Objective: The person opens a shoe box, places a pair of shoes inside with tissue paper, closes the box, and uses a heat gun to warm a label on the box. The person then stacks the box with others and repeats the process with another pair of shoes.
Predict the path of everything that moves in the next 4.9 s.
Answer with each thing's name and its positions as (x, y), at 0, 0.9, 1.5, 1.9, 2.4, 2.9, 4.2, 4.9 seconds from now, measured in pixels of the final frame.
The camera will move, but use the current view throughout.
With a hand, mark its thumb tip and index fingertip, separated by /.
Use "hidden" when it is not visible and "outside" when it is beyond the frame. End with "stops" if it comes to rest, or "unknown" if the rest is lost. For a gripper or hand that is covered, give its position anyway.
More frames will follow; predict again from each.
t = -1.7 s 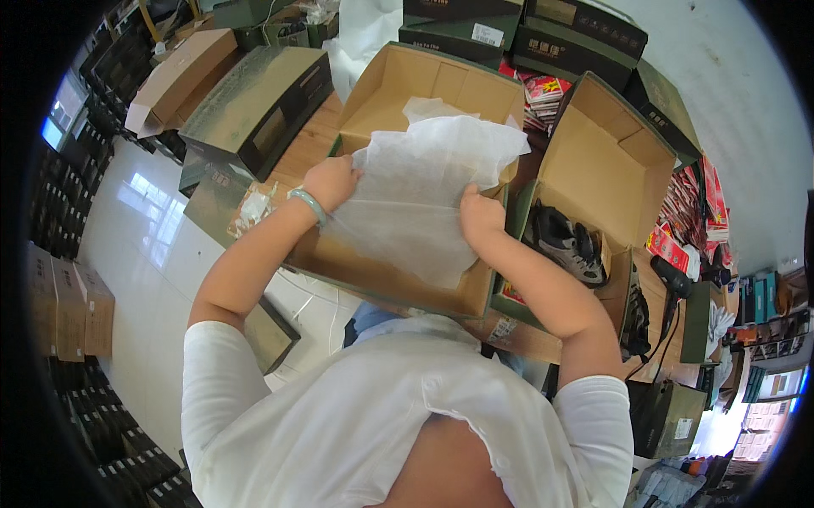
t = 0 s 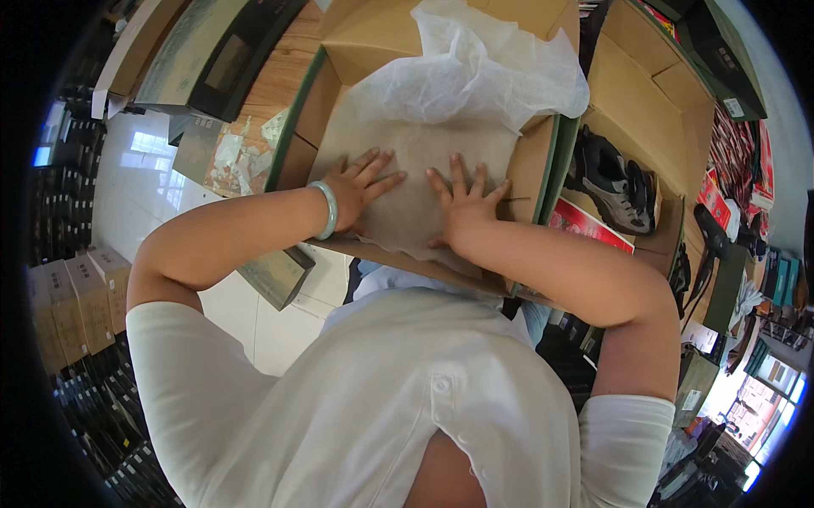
white tissue paper sheet: (432, 127) (434, 118) (437, 118) (430, 112) (429, 115) (429, 103) (449, 104) (449, 104)
red packet with rose print: (589, 226) (589, 226) (589, 226) (589, 226) (589, 226) (589, 226) (589, 226) (718, 216)
left hand: (363, 236)/(402, 170) (400, 44)/(369, 64) (427, 21)/(431, 34) outside (404, 137)/(408, 108) (403, 131)/(398, 89) (404, 124)/(404, 97) (451, 207)/(470, 166)
right hand: (431, 251)/(428, 172) (442, 197)/(461, 132) (453, 203)/(464, 131) (449, 204)/(463, 133) (441, 178)/(467, 131) (470, 114)/(486, 115) (596, 212)/(605, 214) (730, 239)/(720, 219)

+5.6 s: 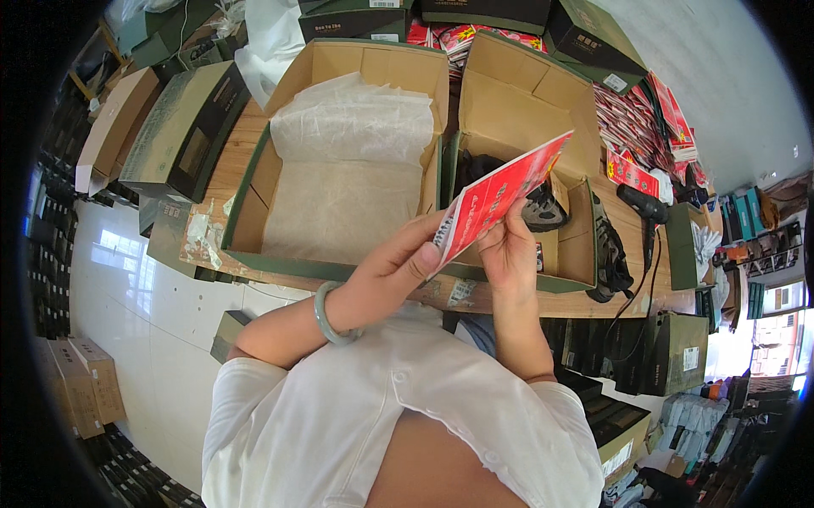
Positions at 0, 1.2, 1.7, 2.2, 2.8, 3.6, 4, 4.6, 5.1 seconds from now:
red packet with rose print: (499, 201) (462, 199) (357, 120) (342, 221) stops
small printed card: (537, 257) (537, 257) (537, 257) (523, 264) (512, 271) (522, 192) (340, 255) stops
brown and black hiking shoe: (534, 203) (534, 203) (534, 203) (534, 203) (534, 203) (534, 203) (534, 203) (505, 192) (535, 179)
left hand: (435, 254)/(454, 215) (372, 243)/(379, 199) (263, 221)/(256, 205) (288, 228)/(285, 221) (285, 232)/(287, 223) (263, 248)/(242, 227) (266, 242)/(249, 223) (271, 234)/(259, 214) (283, 231)/(268, 212)
right hand: (525, 201)/(505, 183) (486, 216)/(473, 197) (402, 96)/(407, 71) (345, 192)/(343, 172) (522, 276)/(513, 246) (526, 203)/(530, 194) (345, 246)/(346, 226) (518, 234)/(538, 182) (547, 200)/(575, 178)

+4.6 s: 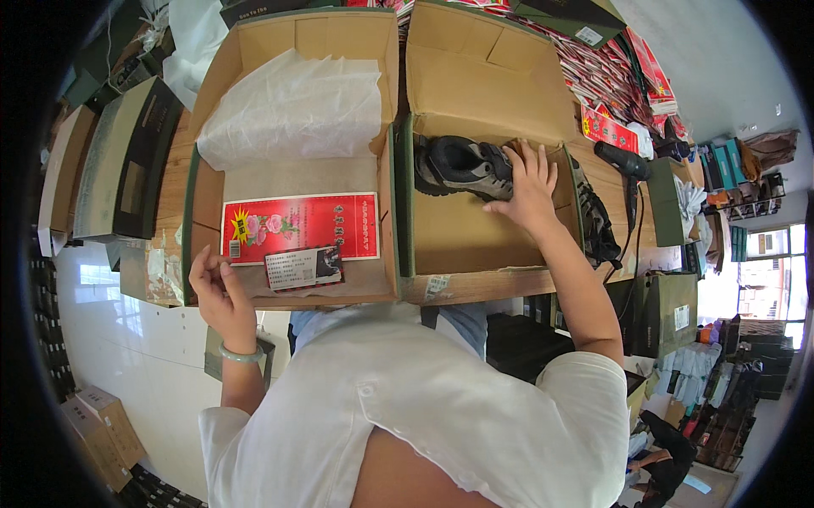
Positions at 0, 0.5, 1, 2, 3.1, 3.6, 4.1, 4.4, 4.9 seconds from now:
brown and black hiking shoe: (473, 169) (511, 155) (266, 232) (303, 282) (305, 286) (294, 280) stops
brown and black hiking shoe: (598, 222) (598, 222) (598, 222) (598, 222) (598, 222) (596, 224) (647, 161) (317, 198) (280, 209)
left hand: (223, 266)/(206, 247) (234, 261)/(214, 244) (211, 290)/(184, 281) (270, 264)/(268, 253) (337, 240)/(339, 217) (299, 221)/(301, 200) (218, 190)/(234, 187) (197, 189)/(253, 194) (215, 219)/(218, 196)
right hand: (492, 209)/(510, 151) (523, 176)/(553, 147) (269, 241)/(293, 186) (342, 247)/(318, 221) (619, 188)/(636, 182) (602, 243)/(598, 241) (661, 255)/(679, 228) (463, 194)/(438, 131) (364, 231)/(353, 138)

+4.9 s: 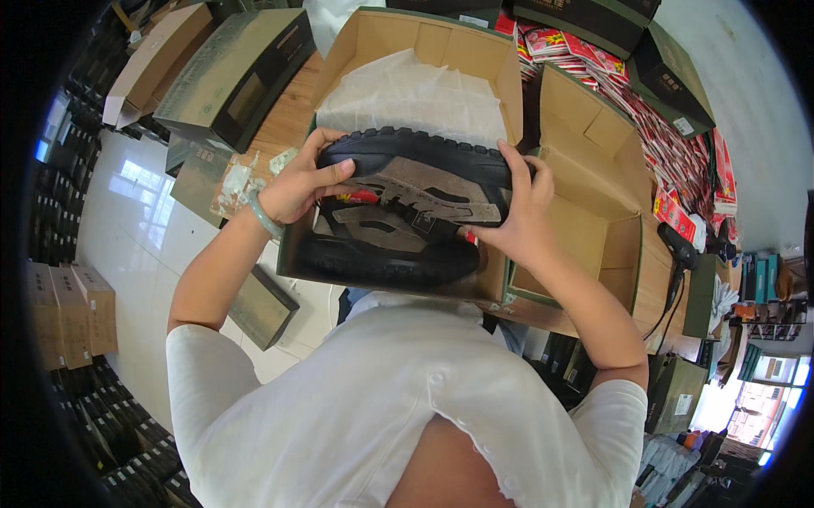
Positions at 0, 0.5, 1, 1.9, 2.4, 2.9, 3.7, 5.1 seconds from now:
green shoe box with plain printed lid: (407, 159) (407, 159) (407, 159) (407, 159) (407, 159) (407, 159) (400, 177) (389, 173)
white tissue paper sheet: (411, 99) (411, 99) (411, 99) (423, 101) (440, 84) (394, 245) (385, 242) hidden
left hand: (350, 159)/(352, 142) (345, 132)/(353, 142) (390, 128)/(384, 133) (374, 85)/(352, 67) (322, 91)/(301, 22) (264, 270)/(290, 229) (334, 312)/(334, 274) (221, 197)/(244, 176)
right hand: (476, 227)/(505, 147) (469, 213)/(467, 167) (457, 220)/(465, 161) (463, 109)/(488, 99) (507, 142)/(555, 75) (494, 287)/(462, 255) (414, 306)/(427, 292) (499, 186)/(507, 166)

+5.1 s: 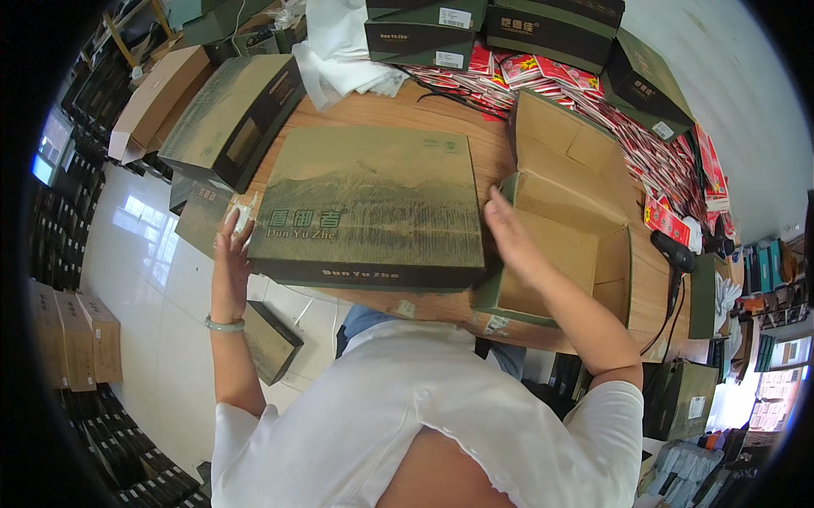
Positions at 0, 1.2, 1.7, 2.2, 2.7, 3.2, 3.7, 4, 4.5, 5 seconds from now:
green shoe box with plain printed lid: (369, 207) (256, 121) (286, 105) stops
green shoe box with shipping label: (566, 216) (566, 216) (553, 219) (513, 224) (510, 244) (442, 125) (439, 137) (433, 143) (466, 157) (436, 167)
black hair dryer: (674, 253) (674, 253) (674, 253) (674, 253) (674, 253) (674, 253) (674, 253) (676, 252) (579, 257) (545, 261)
left hand: (223, 234)/(244, 214) (301, 239)/(271, 225) (465, 274)/(463, 225) (393, 207)/(393, 197) (416, 253)/(402, 216) (400, 238)/(286, 144) (362, 204)/(325, 129) (356, 235)/(342, 178) (389, 252)/(358, 158) (379, 279)/(338, 219)
right hand: (480, 212)/(489, 193) (400, 125)/(416, 88) (611, 214)/(606, 221) (596, 223)/(594, 210) (574, 289)/(562, 280) (492, 259)/(496, 206) (659, 282)/(670, 291) (653, 289)/(658, 300) (569, 302)/(586, 298) (541, 305)/(537, 307)

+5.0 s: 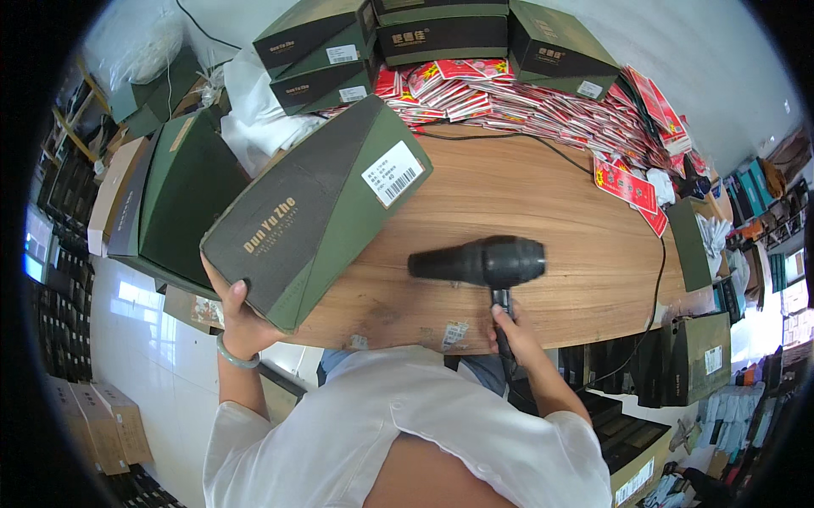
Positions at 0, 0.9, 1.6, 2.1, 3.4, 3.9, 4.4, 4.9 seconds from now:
green shoe box with shipping label: (315, 213) (346, 249) stops
black hair dryer: (486, 263) (560, 270) (566, 280) (567, 283) (565, 260) (563, 255) (544, 279) (550, 292)
left hand: (308, 322)/(243, 280) (342, 339)/(303, 326) (333, 337)/(292, 319) (330, 337)/(283, 316) (332, 338)/(286, 320) (335, 341)/(291, 324) (332, 337)/(287, 316) (323, 333)/(268, 291)
right hand: (492, 309)/(492, 311) (547, 349)/(545, 315) (544, 350)/(546, 326) (548, 358)/(549, 331) (545, 336)/(548, 304) (552, 336)/(549, 302) (546, 353)/(541, 323) (543, 366)/(542, 330)

